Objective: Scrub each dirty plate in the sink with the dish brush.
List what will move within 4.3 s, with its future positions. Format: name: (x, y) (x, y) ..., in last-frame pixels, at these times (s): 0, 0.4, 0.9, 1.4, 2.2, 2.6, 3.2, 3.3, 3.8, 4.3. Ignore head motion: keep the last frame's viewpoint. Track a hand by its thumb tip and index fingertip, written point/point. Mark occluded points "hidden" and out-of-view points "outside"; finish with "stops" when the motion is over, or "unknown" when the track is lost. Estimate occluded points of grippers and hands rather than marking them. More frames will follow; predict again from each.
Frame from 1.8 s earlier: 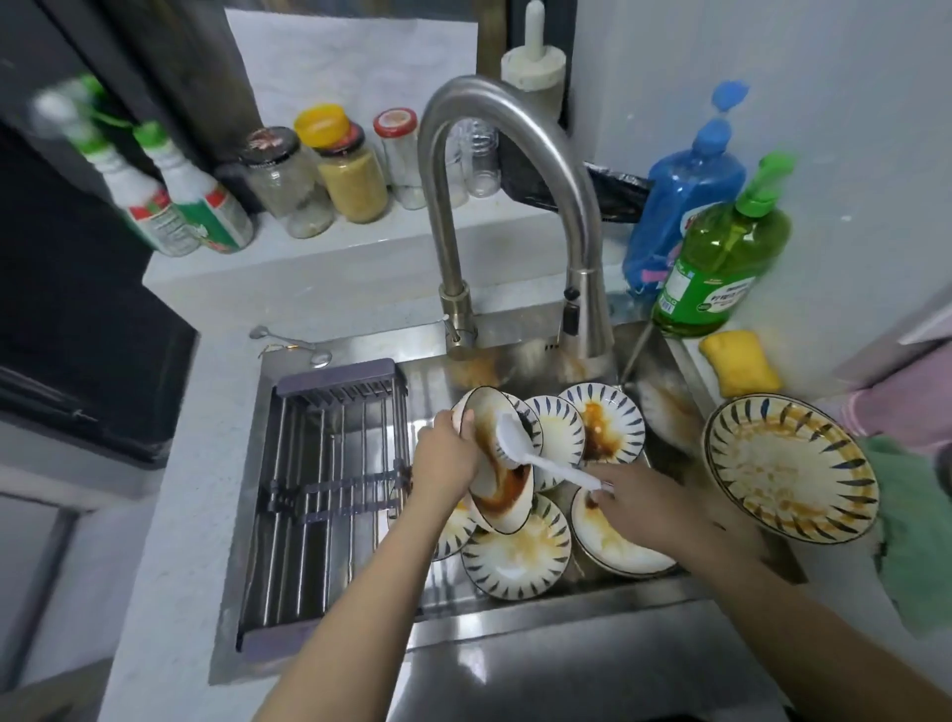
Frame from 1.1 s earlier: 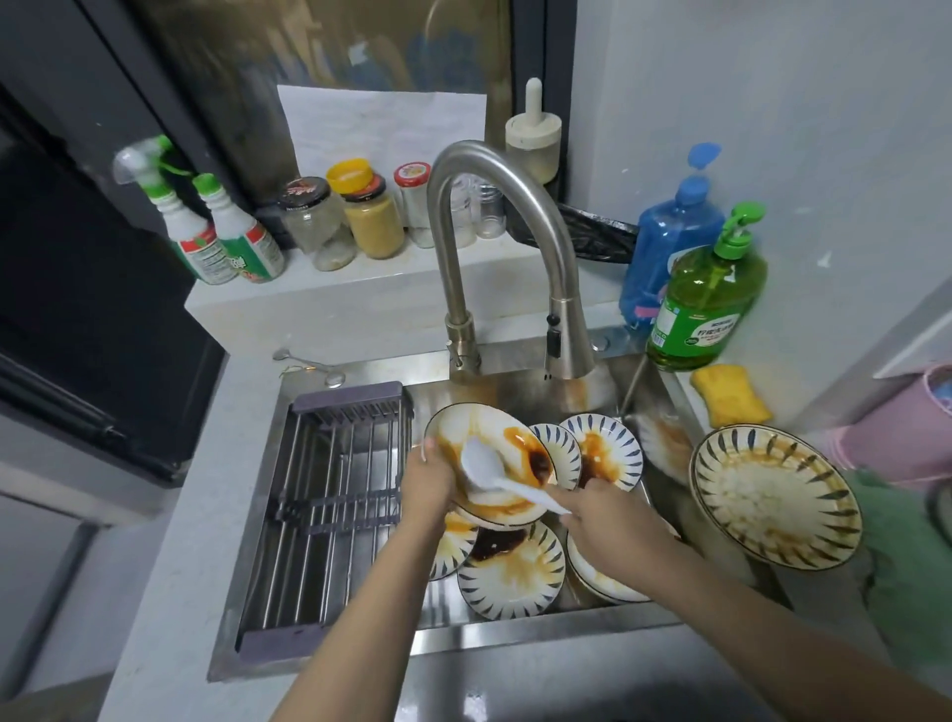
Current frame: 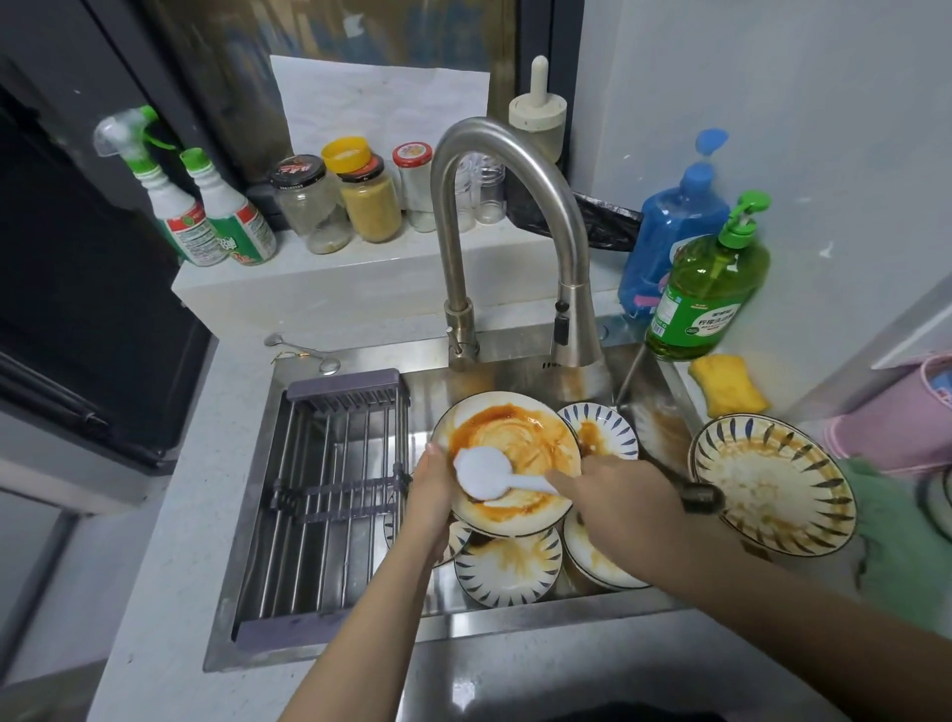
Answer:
white dish brush with dark handle: (547, 485) (564, 487) (609, 484) (604, 451) (557, 496) (561, 431) (547, 425) (569, 411) (561, 423) (598, 440)
white ribbed dish with dark rim: (506, 463) (505, 453) (498, 453) (512, 463) (530, 474) (525, 460) (511, 451) (499, 447) (517, 462) (494, 445)
left hand: (433, 435)/(464, 442) (431, 426)/(468, 433) (429, 419)/(461, 423) (441, 419)/(473, 427) (454, 423)/(491, 456) (492, 460)/(493, 463) (449, 424)/(467, 432) (435, 423)/(454, 430) (446, 422)/(464, 425) (428, 411)/(445, 414)
right hand: (581, 476)/(540, 450) (601, 469)/(553, 442) (630, 476)/(590, 457) (634, 443)/(611, 437) (581, 478)/(538, 456) (619, 486)/(570, 442) (587, 462)/(534, 415) (611, 425)/(563, 378) (595, 435)/(552, 393) (636, 441)/(588, 412)

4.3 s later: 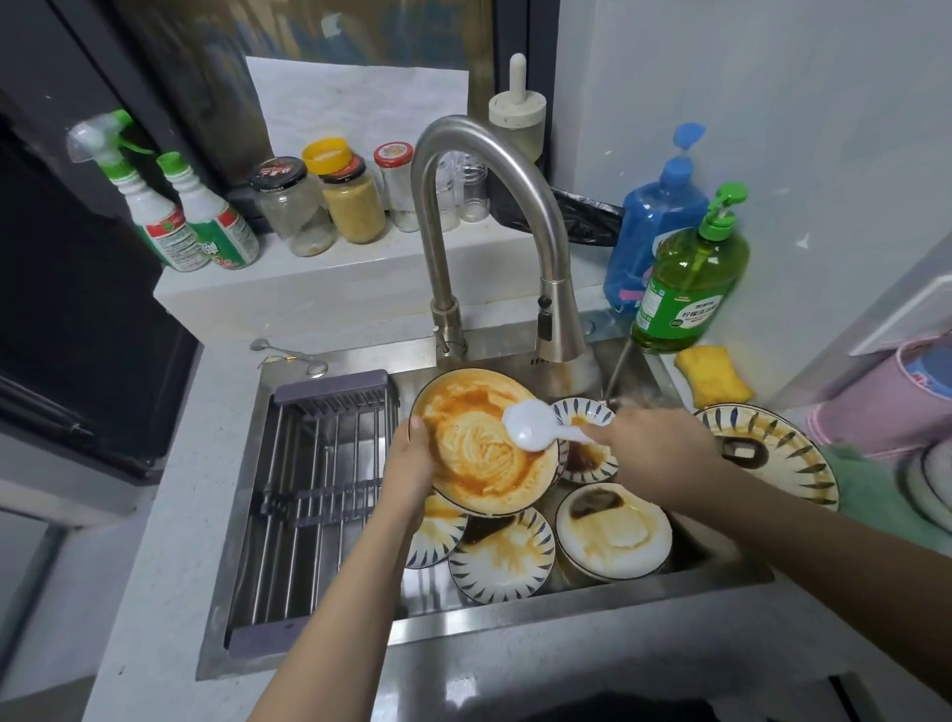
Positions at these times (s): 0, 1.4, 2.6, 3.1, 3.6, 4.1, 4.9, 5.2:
white dish brush with dark handle: (586, 435) (555, 440) (598, 474) (590, 452) (562, 472) (570, 445) (566, 446) (569, 438)
white ribbed dish with dark rim: (483, 444) (520, 460) (509, 488) (511, 459) (491, 484) (494, 485) (482, 474) (477, 473)
left hand: (416, 412)/(434, 414) (445, 420)/(469, 428) (442, 450)/(480, 468) (531, 521)/(545, 458) (503, 493)/(489, 467) (500, 498)/(491, 475) (490, 483)/(478, 454) (485, 487)/(474, 458)
right hand: (622, 434)/(575, 408) (585, 440)/(538, 426) (563, 457)/(556, 466) (549, 434)/(561, 445) (575, 464)/(547, 434) (592, 444)/(566, 421) (579, 445)/(557, 422) (582, 436)/(558, 425)

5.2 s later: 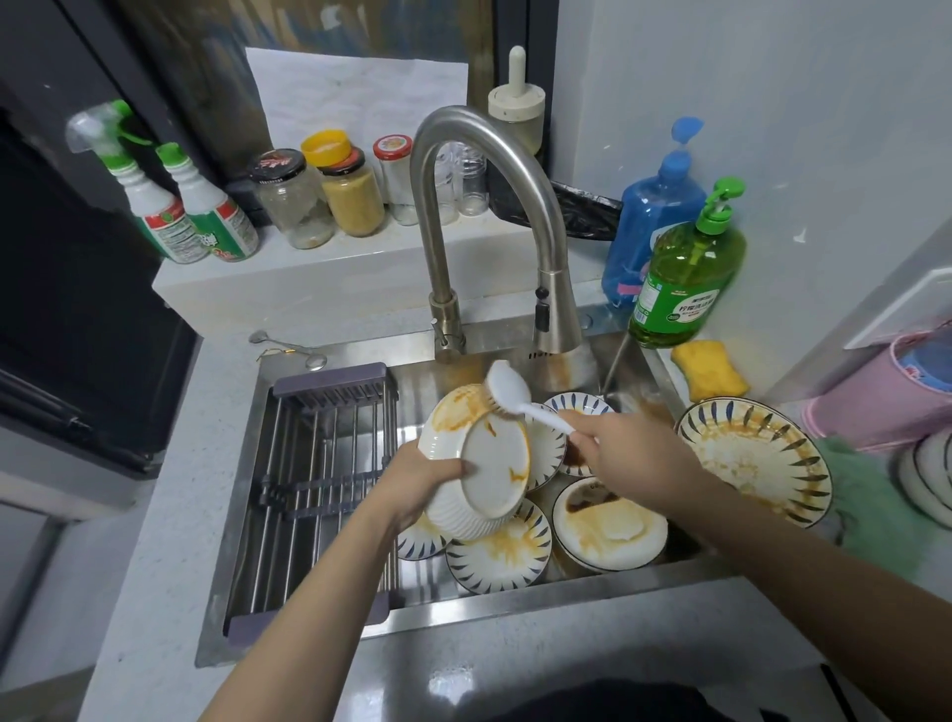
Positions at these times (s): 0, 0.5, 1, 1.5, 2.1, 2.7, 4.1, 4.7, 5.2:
white dish brush with dark handle: (565, 427) (566, 419) (581, 425) (580, 414) (595, 436) (586, 451) (547, 465) (551, 457) (564, 450)
white ribbed dish with dark rim: (474, 462) (466, 462) (464, 462) (460, 461) (449, 437) (433, 423) stops
left hand: (482, 475)/(471, 447) (467, 479)/(464, 453) (463, 481)/(459, 451) (437, 463)/(445, 434) (424, 435)/(430, 420) (414, 425)/(418, 412) (435, 414)/(433, 408) (431, 414)/(429, 404) (429, 425)/(425, 410)
right hand: (578, 426)/(554, 415) (574, 419)/(548, 413) (582, 421)/(560, 410) (584, 410)/(560, 397) (604, 427)/(571, 403) (600, 448)/(569, 418) (562, 463)/(537, 421) (571, 469)/(549, 424) (574, 451)/(558, 409)

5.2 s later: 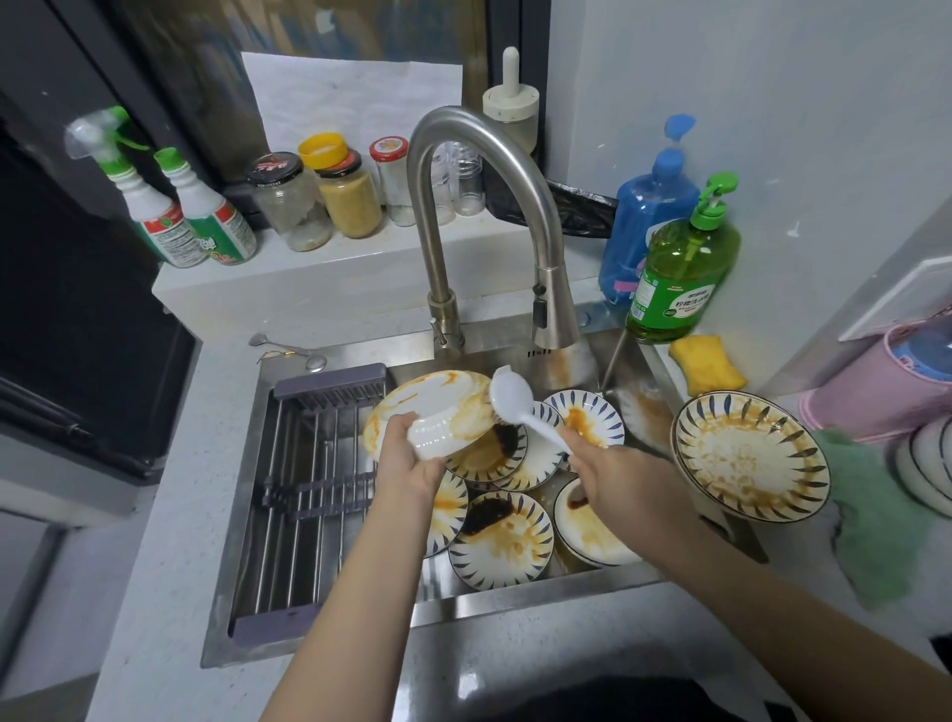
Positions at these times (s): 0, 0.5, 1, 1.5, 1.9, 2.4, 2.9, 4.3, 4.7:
white dish brush with dark handle: (562, 444) (564, 450) (534, 444) (538, 435) (529, 486) (508, 480) (547, 451) (564, 466) (568, 457)
white ribbed dish with dark rim: (433, 415) (437, 419) (447, 453) (445, 466) (404, 438) (412, 422) (416, 429) (408, 428) (425, 434)
left hand: (428, 422)/(424, 408) (441, 418)/(440, 408) (450, 466)/(456, 444) (420, 461)/(434, 452) (413, 434)/(414, 428) (422, 418)/(421, 413) (418, 418)/(418, 411) (407, 429)/(409, 418) (426, 440)/(427, 430)
right hand: (572, 444)/(555, 404) (567, 447)/(549, 413) (498, 444)/(512, 461) (515, 437)/(514, 440) (533, 481)/(517, 454) (528, 475)/(515, 450) (559, 453)/(543, 424) (566, 464)/(546, 440) (566, 453)/(546, 428)

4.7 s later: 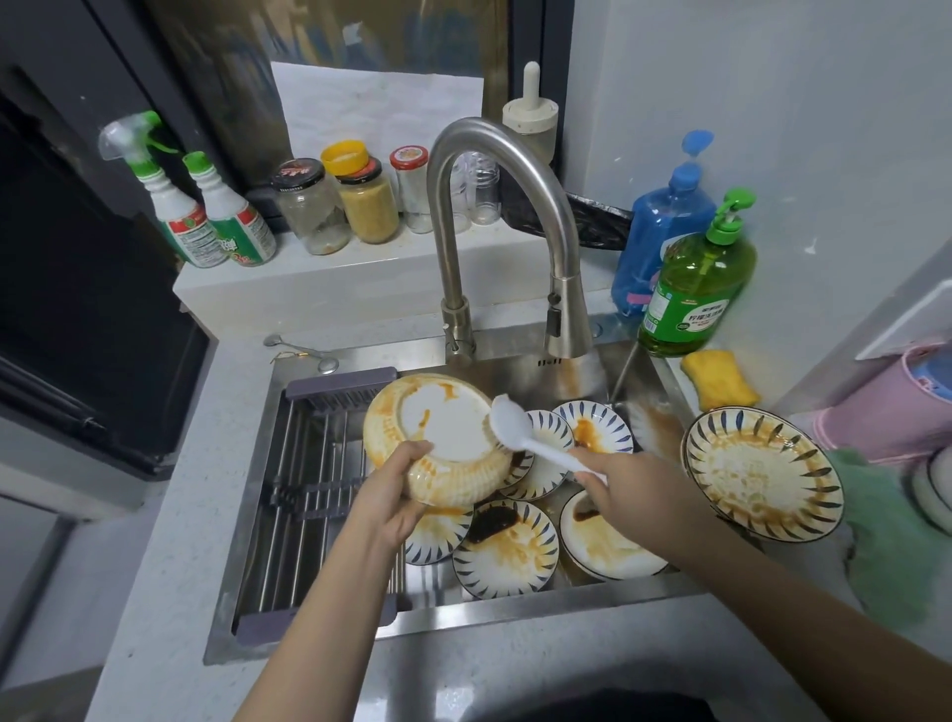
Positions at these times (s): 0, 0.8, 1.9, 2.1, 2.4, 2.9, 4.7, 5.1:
white dish brush with dark handle: (580, 467) (562, 473) (703, 481) (797, 477) (871, 487) (890, 481) (580, 485) (563, 478)
white ribbed dish with dark rim: (437, 439) (443, 445) (573, 441) (643, 421) (703, 435) (762, 467) (772, 469) (772, 469)
blue-striped plate: (518, 467) (518, 467) (518, 467) (518, 467) (518, 467) (518, 467) (518, 467) (484, 441)
left hand: (438, 445)/(440, 436) (449, 471)/(448, 445) (588, 462)/(571, 447) (626, 464)/(623, 462) (679, 488)/(725, 451) (720, 497)/(782, 482) (481, 475)/(486, 479) (465, 476)/(465, 485)
right hand: (578, 463)/(559, 438) (566, 461)/(556, 470) (700, 479)/(679, 450) (795, 482)/(781, 444) (871, 489)/(853, 453) (897, 486)/(878, 455) (578, 485)/(574, 477) (560, 474)/(558, 467)

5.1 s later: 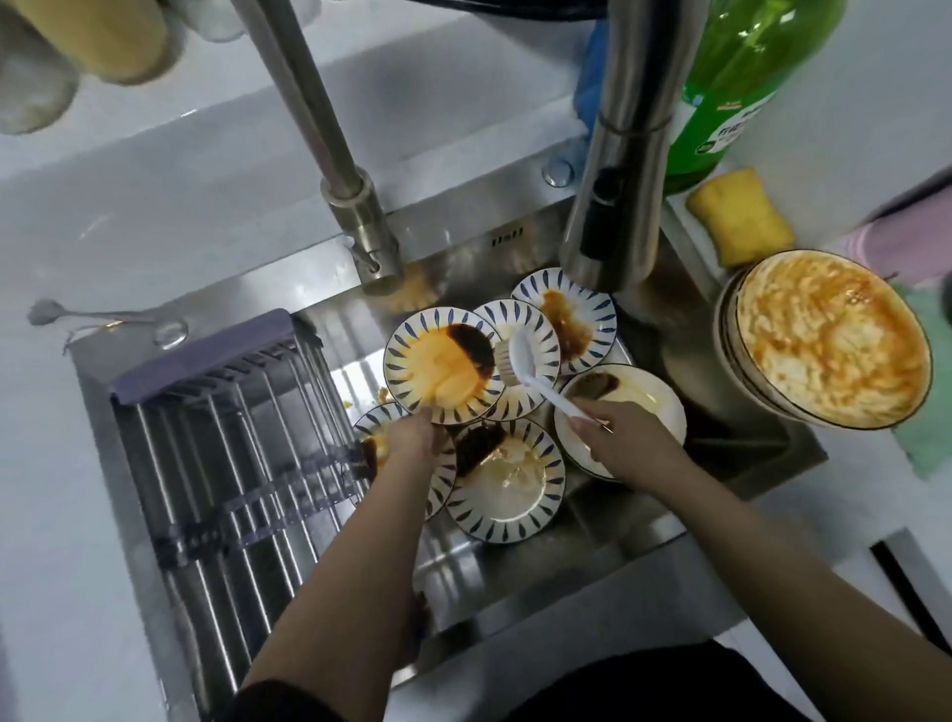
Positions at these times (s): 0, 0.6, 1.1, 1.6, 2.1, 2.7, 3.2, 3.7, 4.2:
white dish brush with dark handle: (574, 411) (589, 413) (602, 431) (617, 445) (598, 439) (575, 460) (611, 536) (645, 502) (623, 469)
blue-striped plate: (445, 365) (445, 369) (455, 380) (471, 436) (484, 438) (506, 459) (484, 464) (493, 480) (541, 492)
left hand: (432, 412)/(433, 417) (424, 411)/(421, 413) (401, 397)/(408, 402) (398, 405)/(392, 409) (379, 418)/(392, 419) (390, 461)/(425, 437) (364, 477)/(400, 450) (370, 476)/(422, 460) (395, 469)/(459, 464)
right hand: (572, 411)/(561, 395) (589, 416)/(578, 397) (607, 438)/(592, 415) (626, 450)/(595, 444) (606, 449)/(567, 414) (637, 455)/(555, 430) (646, 512)/(580, 501) (673, 477)/(616, 463) (662, 457)/(595, 436)

